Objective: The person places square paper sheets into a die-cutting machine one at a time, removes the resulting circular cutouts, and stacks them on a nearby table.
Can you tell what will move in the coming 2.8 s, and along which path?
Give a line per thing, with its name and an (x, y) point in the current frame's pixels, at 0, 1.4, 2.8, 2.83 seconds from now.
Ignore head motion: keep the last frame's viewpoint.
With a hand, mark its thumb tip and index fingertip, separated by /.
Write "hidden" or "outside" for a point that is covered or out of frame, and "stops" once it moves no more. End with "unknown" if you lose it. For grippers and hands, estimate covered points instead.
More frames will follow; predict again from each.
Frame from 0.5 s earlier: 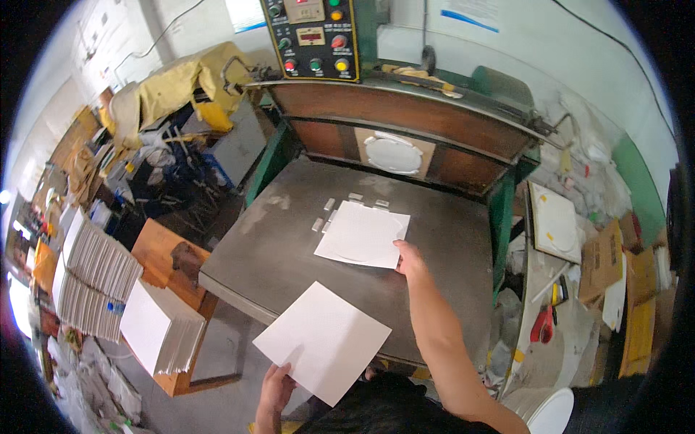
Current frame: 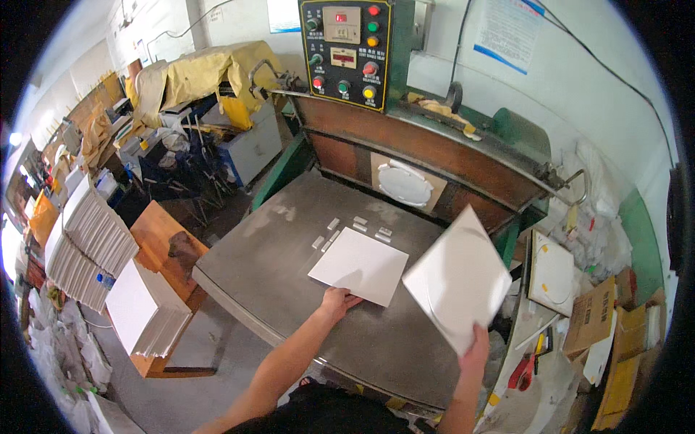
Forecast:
white paper sheet with die-cut circle: (457, 280) outside outside outside
blank square white paper sheet: (359, 266) (384, 302) hidden hidden
left hand: (348, 290)/(352, 282) (405, 415)/(405, 414) outside outside
right hand: (474, 326)/(473, 314) outside outside outside

